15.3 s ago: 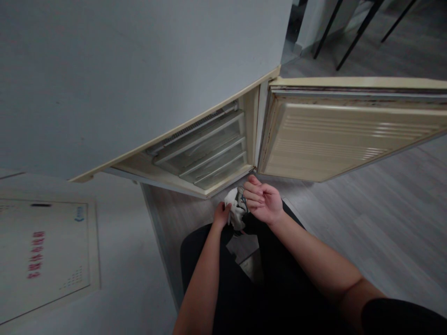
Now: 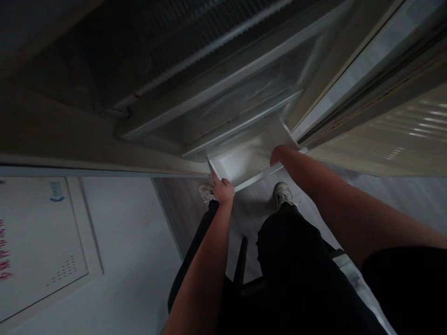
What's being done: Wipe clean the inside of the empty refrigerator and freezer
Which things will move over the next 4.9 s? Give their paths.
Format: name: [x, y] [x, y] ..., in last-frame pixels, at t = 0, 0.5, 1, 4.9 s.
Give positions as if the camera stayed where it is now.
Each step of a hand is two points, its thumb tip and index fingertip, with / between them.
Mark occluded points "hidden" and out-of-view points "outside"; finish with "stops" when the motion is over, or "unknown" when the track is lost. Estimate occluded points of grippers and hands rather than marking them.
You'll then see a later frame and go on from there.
white cleaning cloth: hidden [235, 181] [253, 166] [228, 157]
translucent plastic freezer drawer: [250, 155] [253, 156] [258, 160] [270, 153]
left hand: [222, 180]/[214, 173] [222, 180]/[219, 175] [224, 179]/[221, 178] [214, 176]/[210, 172]

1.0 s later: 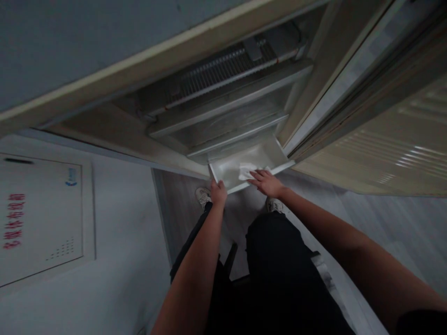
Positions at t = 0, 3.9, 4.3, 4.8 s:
white cleaning cloth: [247, 172] [225, 162] [304, 184] [395, 221]
translucent plastic freezer drawer: [249, 165] [258, 160] stops
left hand: [221, 182]/[218, 181] [211, 177]/[208, 174] [319, 223]/[310, 185] [376, 209]/[384, 194]
right hand: [256, 187]/[247, 181] [226, 160]/[224, 157] [296, 196]/[290, 173] [402, 230]/[386, 214]

